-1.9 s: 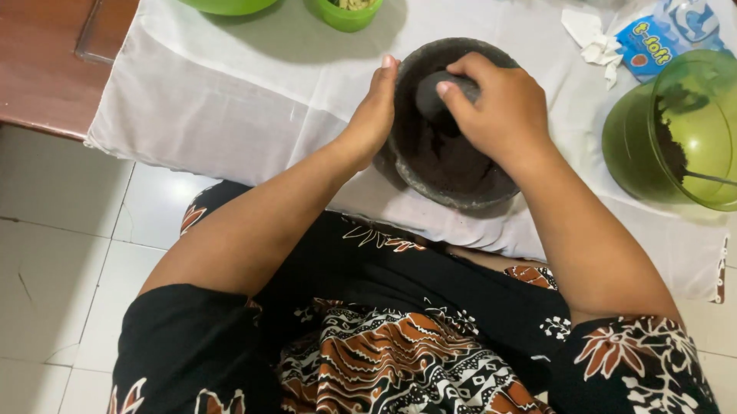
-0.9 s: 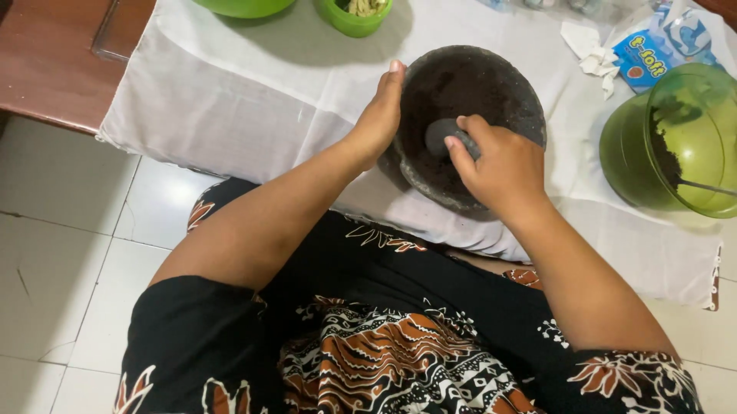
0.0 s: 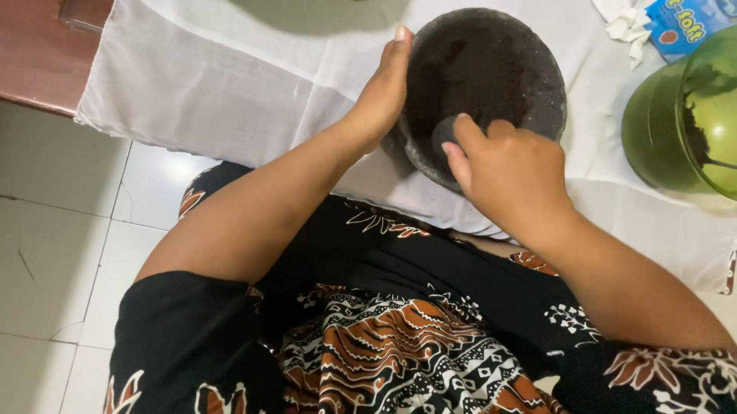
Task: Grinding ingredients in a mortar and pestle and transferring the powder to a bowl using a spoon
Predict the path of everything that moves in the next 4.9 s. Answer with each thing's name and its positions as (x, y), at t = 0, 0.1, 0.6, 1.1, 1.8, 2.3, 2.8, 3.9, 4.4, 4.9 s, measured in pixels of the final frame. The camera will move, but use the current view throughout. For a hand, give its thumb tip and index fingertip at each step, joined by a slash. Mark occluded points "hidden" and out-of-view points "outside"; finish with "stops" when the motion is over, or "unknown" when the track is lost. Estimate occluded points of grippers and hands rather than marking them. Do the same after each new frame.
dark gray stone pestle: (450, 136) (461, 130) (520, 102) (474, 109) (501, 120) (504, 124) (510, 97) (492, 53) (478, 113) (475, 110)
right hand: (456, 143)/(472, 123) (469, 135)/(483, 111) (535, 85)/(539, 94) (470, 113)/(494, 86) (507, 127)/(517, 97) (512, 125)/(521, 103) (519, 93)/(527, 71) (500, 37)/(508, 31) (477, 116)/(498, 97) (477, 113)/(492, 95)

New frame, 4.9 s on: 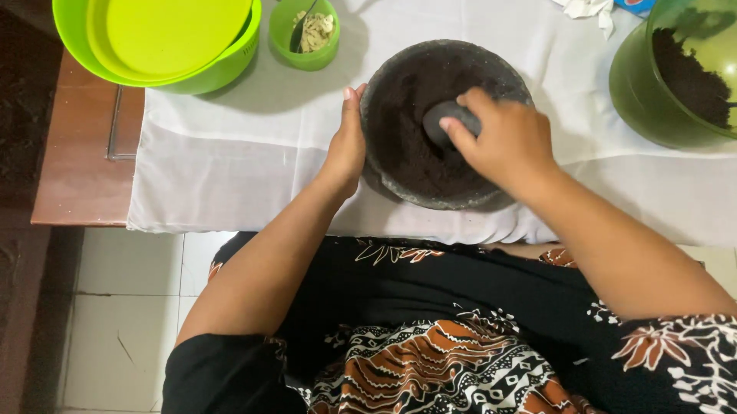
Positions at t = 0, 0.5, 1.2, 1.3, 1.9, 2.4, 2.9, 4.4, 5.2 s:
dark gray stone pestle: (449, 122) (426, 102) (449, 128) (439, 163) (495, 88) (437, 149) (431, 141) (405, 124) (439, 152)
right hand: (451, 125)/(462, 103) (430, 97)/(449, 84) (450, 125)/(460, 108) (442, 162)/(453, 140) (506, 69)/(516, 72) (442, 155)/(454, 134) (435, 147)/(450, 126) (407, 115)/(417, 104) (437, 163)/(441, 139)

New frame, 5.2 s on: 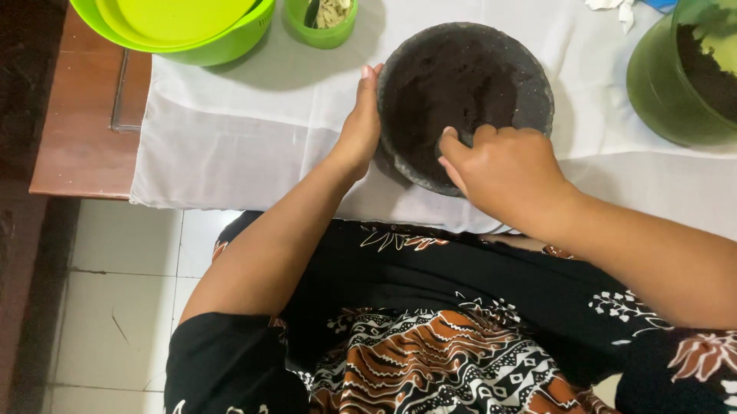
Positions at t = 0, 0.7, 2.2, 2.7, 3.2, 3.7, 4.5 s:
dark gray stone pestle: (456, 143) (479, 127) (454, 137) (465, 73) (464, 124) (452, 97) (444, 80)
right hand: (453, 154)/(458, 129) (487, 125)/(490, 101) (462, 135)/(468, 113) (468, 56)/(468, 54) (470, 122)/(479, 96) (461, 85)/(465, 69) (449, 67)/(447, 57)

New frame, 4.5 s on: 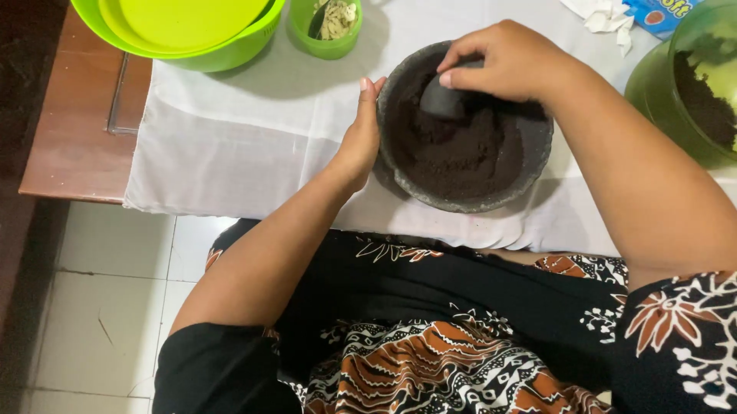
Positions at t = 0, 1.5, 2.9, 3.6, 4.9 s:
dark gray stone pestle: (447, 95) (466, 112) (423, 146) (483, 127) (439, 99)
right hand: (452, 84)/(450, 73) (475, 99)/(478, 87) (427, 144)/(439, 130) (497, 114)/(499, 116) (445, 90)/(452, 77)

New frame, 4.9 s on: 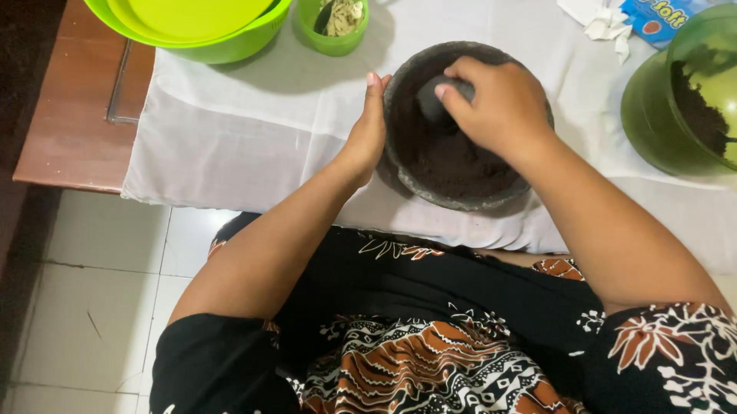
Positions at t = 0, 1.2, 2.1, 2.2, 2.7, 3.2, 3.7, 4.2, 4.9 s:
dark gray stone pestle: (440, 99) (430, 106) (423, 145) (421, 152) (470, 132) (455, 147) (485, 144) (450, 131) (449, 93)
left hand: (369, 79)/(393, 77) (368, 79)/(392, 71) (371, 79)/(392, 74) (371, 78)/(392, 74) (370, 77)/(389, 70) (359, 73)/(388, 65) (359, 74)/(387, 59) (358, 78)/(383, 57) (365, 81)/(387, 66)
right hand: (446, 90)/(454, 78) (436, 88)/(445, 87) (422, 132)/(440, 129) (425, 145)/(444, 139) (481, 127)/(483, 109) (462, 151)/(468, 128) (502, 129)/(500, 131) (459, 118)/(463, 110) (457, 86)/(462, 62)

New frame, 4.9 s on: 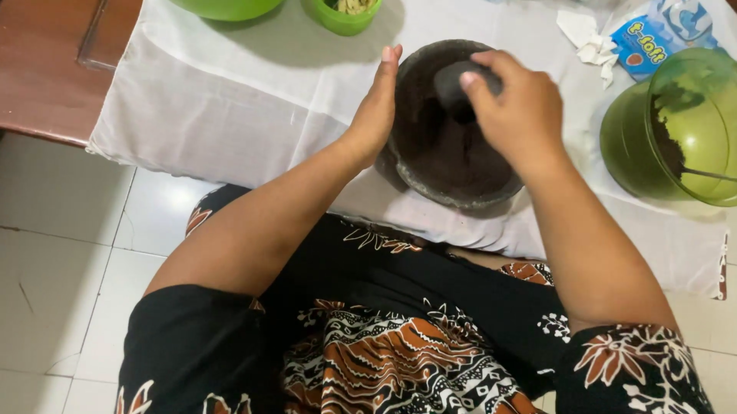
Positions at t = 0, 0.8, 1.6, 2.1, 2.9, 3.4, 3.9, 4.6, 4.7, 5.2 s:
dark gray stone pestle: (461, 87) (446, 124) (437, 147) (444, 143) (470, 142) (502, 145) (461, 159) (470, 149) (477, 140) (474, 171)
right hand: (472, 81)/(479, 58) (454, 124)/(460, 103) (445, 144)/(449, 121) (453, 138)/(455, 119) (477, 145)/(480, 122) (520, 132)/(514, 123) (466, 151)/(471, 134) (477, 142)/(483, 125) (487, 136)/(492, 117) (482, 170)/(483, 144)

